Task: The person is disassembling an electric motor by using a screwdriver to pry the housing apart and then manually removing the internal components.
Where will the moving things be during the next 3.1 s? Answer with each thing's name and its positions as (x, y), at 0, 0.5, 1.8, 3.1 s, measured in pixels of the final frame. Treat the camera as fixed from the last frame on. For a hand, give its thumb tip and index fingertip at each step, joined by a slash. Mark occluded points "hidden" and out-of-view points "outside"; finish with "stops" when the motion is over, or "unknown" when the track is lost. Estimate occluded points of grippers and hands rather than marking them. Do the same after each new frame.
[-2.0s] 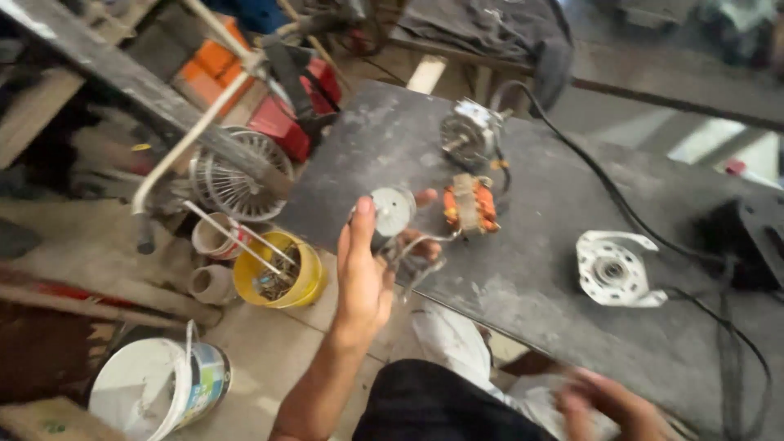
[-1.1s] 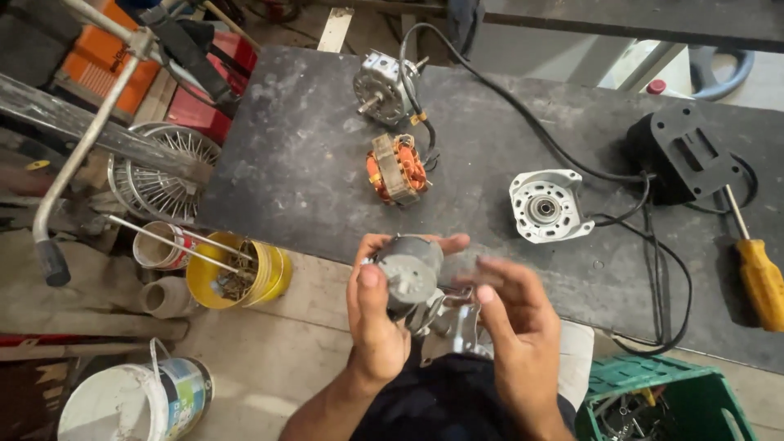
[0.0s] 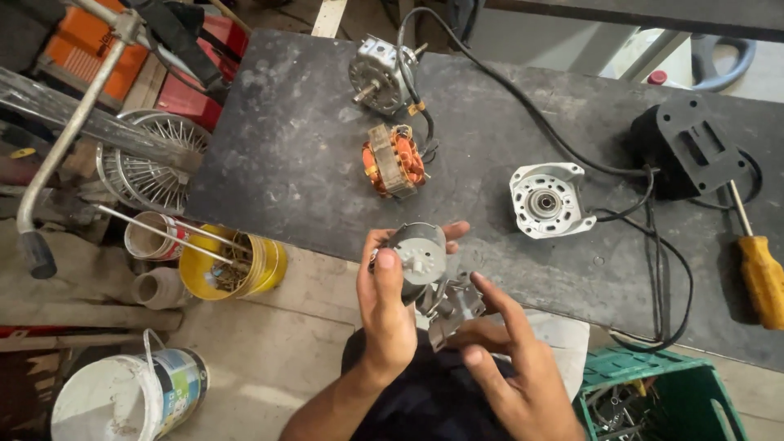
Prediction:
small grey gear motor with metal bracket: (419, 263) (407, 258) (410, 247) (453, 322)
left hand: (387, 251)/(412, 250) (377, 256)/(399, 244) (372, 230)/(428, 236) (484, 338)/(462, 277)
right hand: (465, 349)/(480, 276) (481, 392)/(475, 387) (450, 342)/(456, 322) (483, 345)/(514, 274)

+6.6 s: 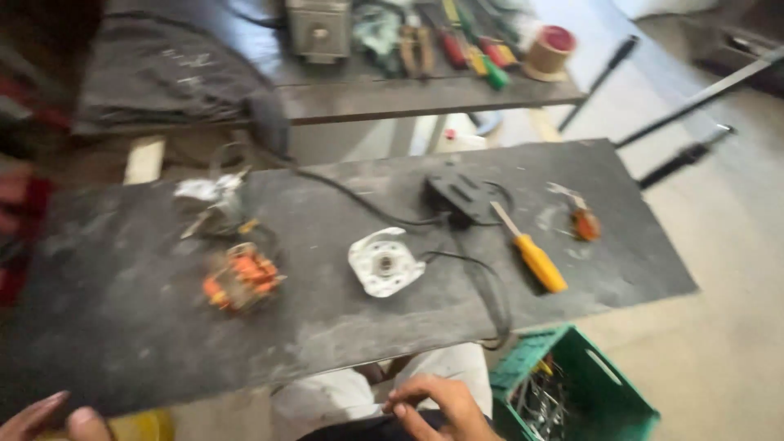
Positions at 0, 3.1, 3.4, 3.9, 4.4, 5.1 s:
stator with orange copper windings: (241, 278) (192, 329) (187, 332) (193, 333) (190, 323) (184, 335)
left hand: (98, 399)/(78, 391) (166, 316)/(133, 319) (173, 312)/(153, 311) (176, 321)/(175, 309) (173, 321)/(189, 312) (226, 341)/(141, 327)
right hand: (396, 409)/(392, 400) (412, 407)/(404, 391) (400, 411)/(394, 400) outside/(389, 435) (493, 404)/(523, 361) outside

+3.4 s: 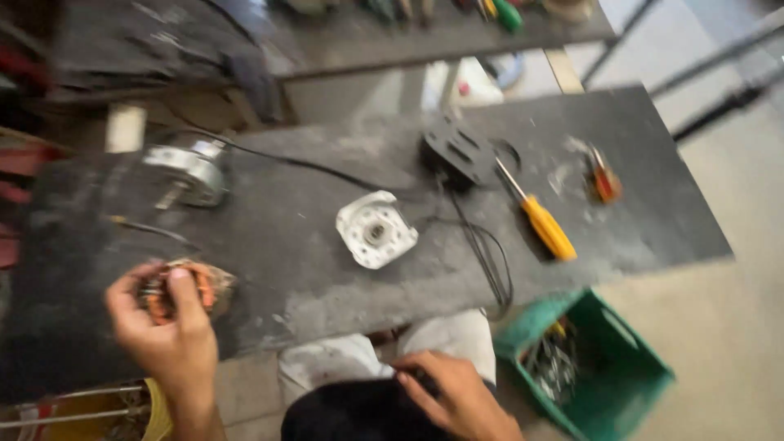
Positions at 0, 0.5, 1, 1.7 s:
stator with orange copper windings: (186, 292) (190, 291) (190, 276) (189, 287)
left hand: (173, 270)/(153, 269) (178, 279)/(174, 268) (177, 278)/(192, 271) (224, 302)/(140, 285)
right hand: (401, 380)/(396, 368) (395, 418)/(387, 404) (499, 382)/(538, 340) outside/(346, 412)

